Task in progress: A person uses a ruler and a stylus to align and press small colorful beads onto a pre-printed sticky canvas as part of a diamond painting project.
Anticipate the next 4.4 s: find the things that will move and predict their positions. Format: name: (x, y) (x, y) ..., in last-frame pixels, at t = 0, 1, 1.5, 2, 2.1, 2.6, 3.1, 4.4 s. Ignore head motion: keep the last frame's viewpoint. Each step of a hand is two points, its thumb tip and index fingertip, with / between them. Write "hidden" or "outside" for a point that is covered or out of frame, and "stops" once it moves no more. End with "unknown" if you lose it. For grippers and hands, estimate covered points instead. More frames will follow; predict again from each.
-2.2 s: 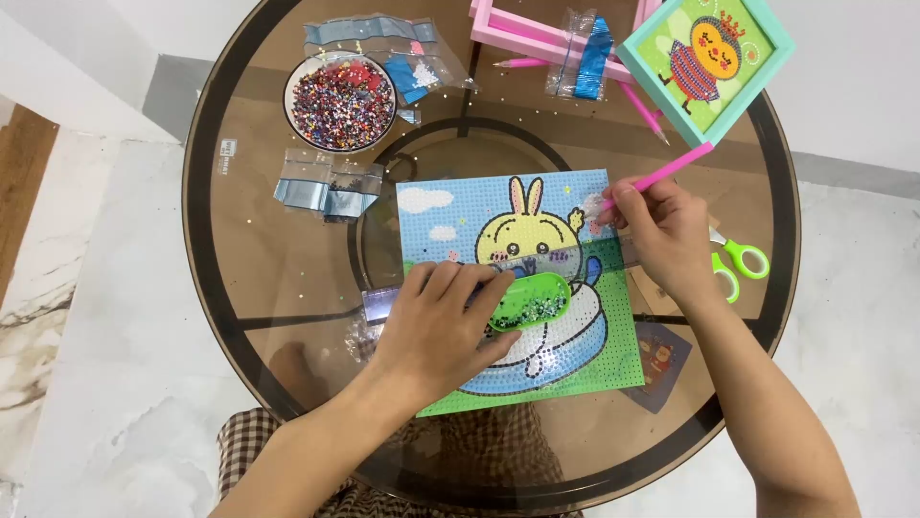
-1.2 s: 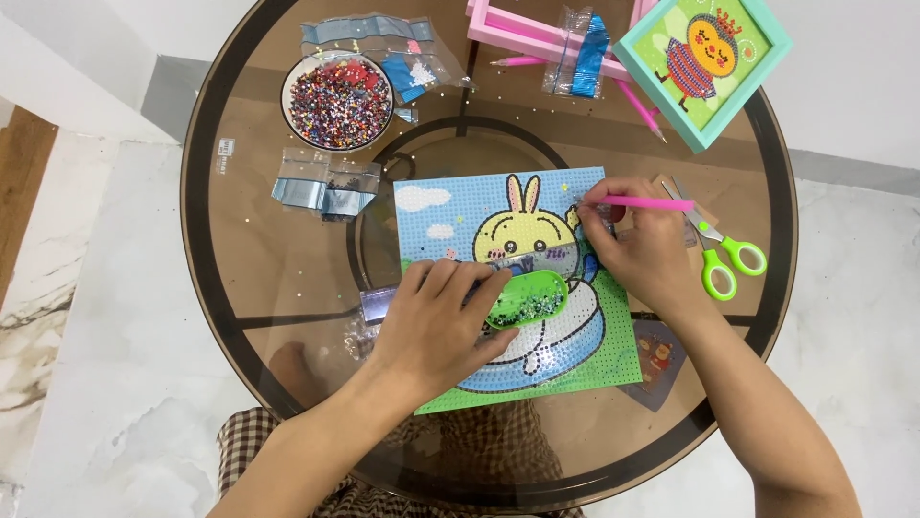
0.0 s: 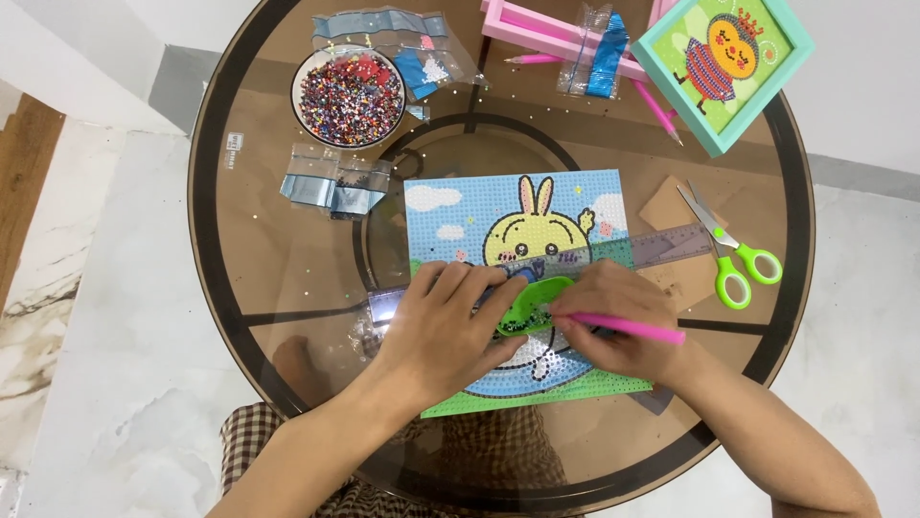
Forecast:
pink stylus pen: (615, 324) (605, 327) (613, 321) (674, 206) (671, 203) (657, 199) (702, 197) (710, 278)
green bead tray: (533, 307) (533, 308) (532, 308) (530, 304) (531, 303) (529, 304) (526, 306) (454, 225)
translucent blue ruler: (542, 268) (542, 268) (542, 268) (542, 268) (542, 268) (542, 268) (542, 268) (532, 342)
left hand: (520, 328)/(518, 284) (522, 329)/(518, 287) (519, 328)/(516, 286) (516, 328)/(513, 285) (516, 328)/(513, 285) (514, 326)/(511, 282) (512, 331)/(511, 284) (393, 369)/(391, 355)
right hand: (554, 320)/(543, 315) (545, 323)/(543, 323) (552, 319)/(544, 321) (619, 202)/(615, 208) (621, 199)/(618, 204) (611, 198)/(606, 203) (643, 192)/(637, 195) (663, 304)/(682, 290)

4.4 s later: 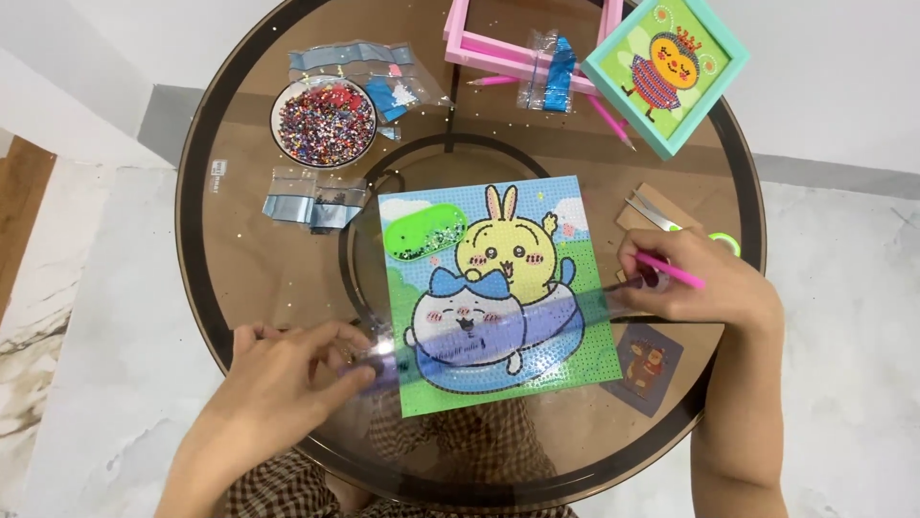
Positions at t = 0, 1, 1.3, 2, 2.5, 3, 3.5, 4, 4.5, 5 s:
pink stylus pen: (666, 268) (647, 228) (627, 285) (558, 349) (550, 346) (549, 346) (551, 344) (569, 342) (658, 360) (650, 364)
green bead tray: (425, 232) (422, 235) (471, 283) (490, 314) stops
translucent blue ruler: (503, 335) (488, 280) stops
left hand: (373, 368)/(372, 357) (419, 264)/(386, 221) (452, 315)/(437, 266) (470, 338)/(463, 302) (470, 337)/(463, 301) (469, 336)/(461, 300) (470, 337)/(462, 301) (467, 340)/(457, 301) (476, 347)/(458, 303) (468, 340)/(458, 303)
right hand: (627, 295)/(642, 281) (631, 206)/(601, 192) (620, 294)/(588, 286) (511, 349)/(503, 349) (506, 345)/(498, 348) (505, 348)/(497, 348) (507, 348)/(497, 348) (521, 344)/(509, 345) (630, 354)/(613, 349) (615, 353)/(599, 352)

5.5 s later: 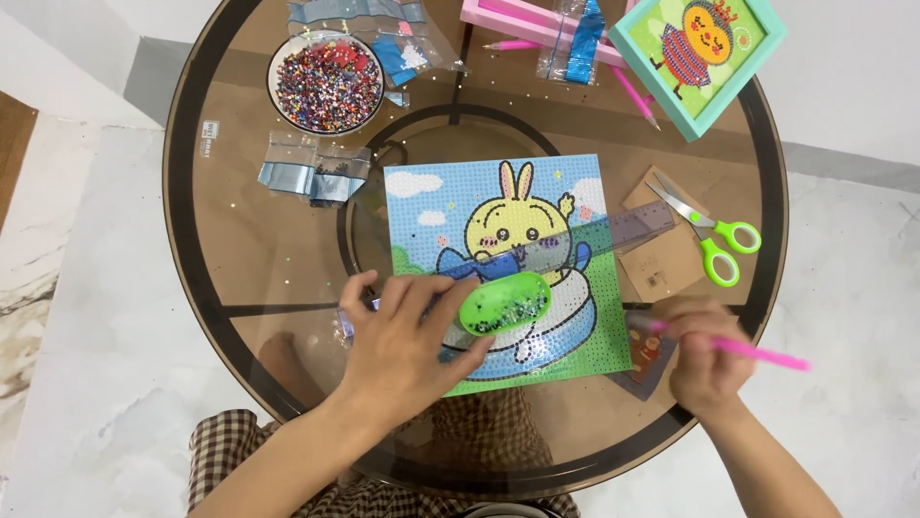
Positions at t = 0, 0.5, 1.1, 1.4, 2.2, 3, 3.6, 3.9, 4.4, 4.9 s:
pink stylus pen: (726, 345) (706, 314) (695, 314) (696, 335) (606, 276) (550, 293) (546, 297) (669, 312) (685, 346) (669, 349)
green bead tray: (505, 304) (429, 240) (427, 241) (427, 241) (438, 241) (490, 274) stops
translucent blue ruler: (510, 265) (510, 265) (514, 329) (522, 339) (517, 277) stops
left hand: (480, 328)/(472, 286) (426, 279)/(388, 215) (373, 389)/(387, 366) (374, 398)/(388, 372) (425, 276)/(403, 226) (476, 299)/(464, 255) (480, 302)/(466, 259) (478, 300)/(462, 256) stops
right hand: (690, 333)/(666, 319) (681, 293)/(668, 290) (658, 325)/(653, 316) (662, 343)/(657, 337) (556, 268)/(532, 244) (500, 298)/(494, 296) (499, 300)/(493, 297) (599, 315)/(579, 312) (641, 344)/(626, 343) (623, 339)/(611, 338)

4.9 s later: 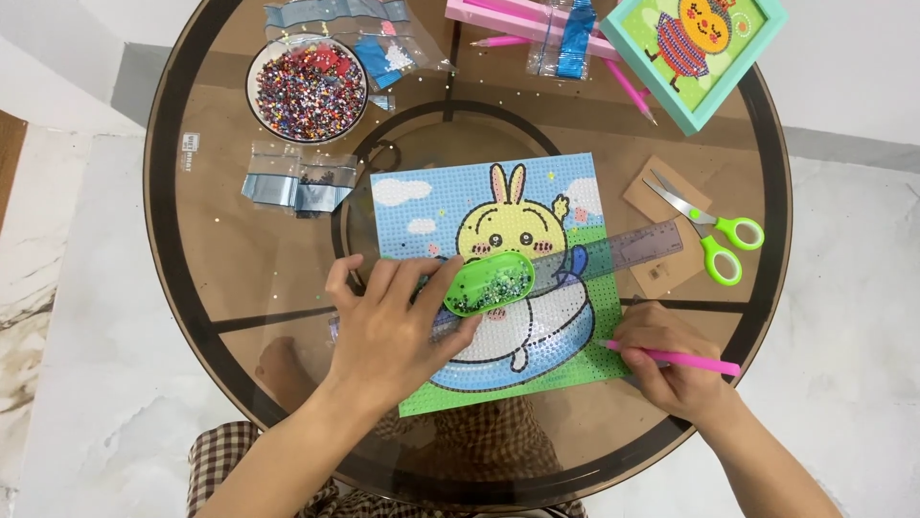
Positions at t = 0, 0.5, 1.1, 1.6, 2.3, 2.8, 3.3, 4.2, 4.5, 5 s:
pink stylus pen: (670, 357) (735, 325) (686, 306) (694, 351) (676, 289) (569, 316) (544, 324) stops
green bead tray: (489, 283) (466, 254) (443, 243) (443, 243) (443, 240) (491, 286) stops
translucent blue ruler: (509, 281) (509, 281) (508, 310) (513, 350) (512, 282) stops
left hand: (472, 305)/(457, 266) (459, 281)/(432, 233) (385, 385)/(394, 341) (374, 413)/(400, 381) (440, 274)/(409, 206) (479, 313)/(461, 267) stops
right hand: (622, 347)/(610, 346) (710, 305)/(682, 304) (649, 316)/(633, 312) (662, 350)/(647, 355) (613, 277)/(604, 279) (521, 318)/(509, 314) (494, 325)/(490, 321) stops

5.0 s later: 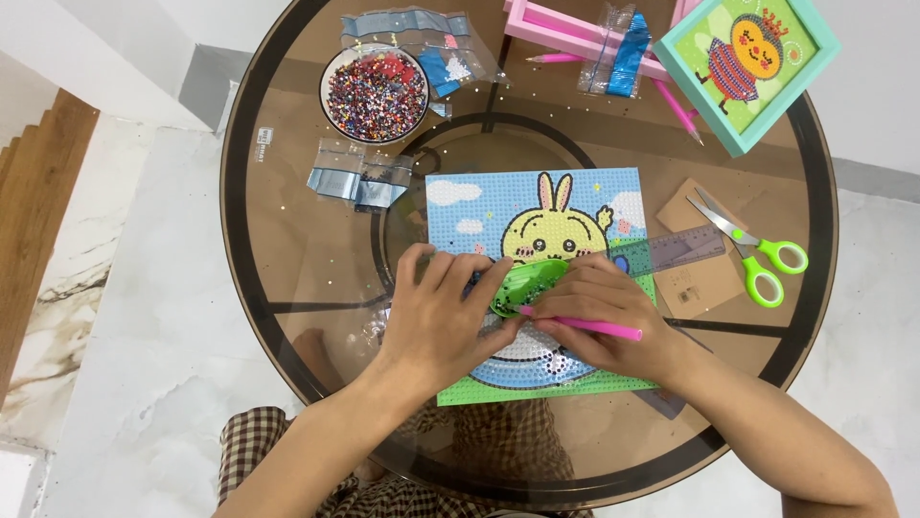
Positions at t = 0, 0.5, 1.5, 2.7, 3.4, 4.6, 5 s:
pink stylus pen: (581, 321) (757, 376) (711, 384) (708, 289) (748, 352) (668, 211) (677, 226)
green bead tray: (529, 288) (532, 287) (535, 283) (494, 240) (494, 240) (495, 237) (542, 273)
translucent blue ruler: (553, 279) (553, 279) (553, 279) (546, 282) (558, 329) (559, 273) (559, 273)
left hand: (513, 310)/(506, 265) (523, 311)/(506, 260) (525, 308)/(510, 261) (411, 359)/(429, 320) (427, 383)/(440, 356) (481, 271)/(460, 211) (524, 301)/(511, 250)
right hand: (533, 324)/(527, 316) (711, 372)/(693, 361) (666, 371)/(661, 370) (681, 291)/(661, 275) (717, 344)/(698, 345) (638, 202)/(618, 201) (649, 207)/(623, 191)

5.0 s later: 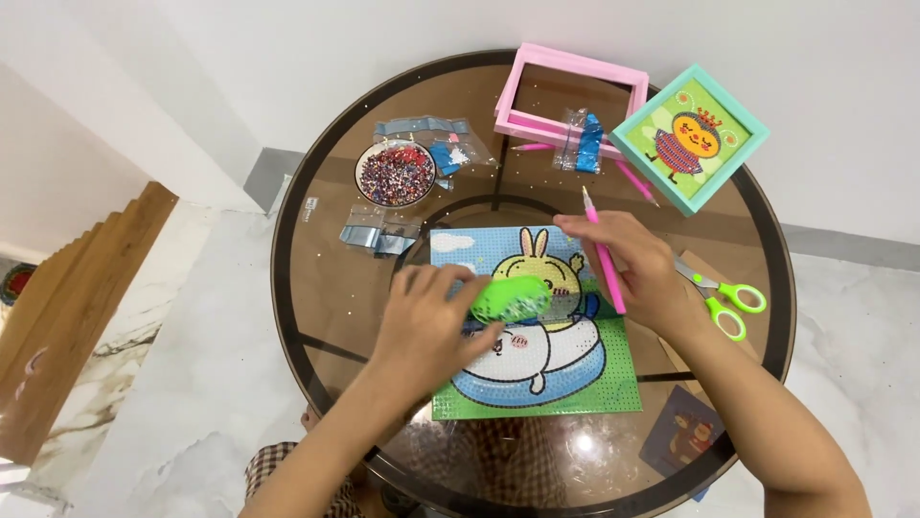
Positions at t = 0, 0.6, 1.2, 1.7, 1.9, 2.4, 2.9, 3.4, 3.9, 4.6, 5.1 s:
pink stylus pen: (604, 253) (602, 272) (552, 319) (553, 318) (555, 318) (611, 299) (668, 356) (656, 368) (673, 380) (679, 333) (708, 403)
green bead tray: (512, 299) (523, 308) (516, 310) (515, 309) (514, 311) (522, 311) (522, 314) (523, 313) (523, 313) (475, 269) (474, 268)
translucent blue ruler: (539, 314) (539, 314) (539, 314) (539, 314) (539, 314) (539, 314) (539, 314) (539, 314) (539, 314) (518, 311) (548, 391)
left hand: (499, 324)/(487, 282) (510, 329)/(507, 288) (506, 327)/(505, 288) (505, 324)/(504, 287) (506, 327)/(505, 287) (510, 329)/(503, 289) (506, 333)/(501, 294) (505, 331)/(501, 292) (504, 331)/(503, 293) (467, 293)/(447, 259) (444, 419)/(452, 396)
right hand: (584, 242)/(559, 227) (562, 268)/(544, 260) (510, 328)/(504, 324) (511, 327)/(507, 324) (513, 327)/(507, 324) (554, 312)/(546, 311) (625, 358)/(614, 360) (609, 367)/(600, 371) (613, 375)/(600, 381) (641, 323)/(638, 328) (666, 385)/(664, 402)

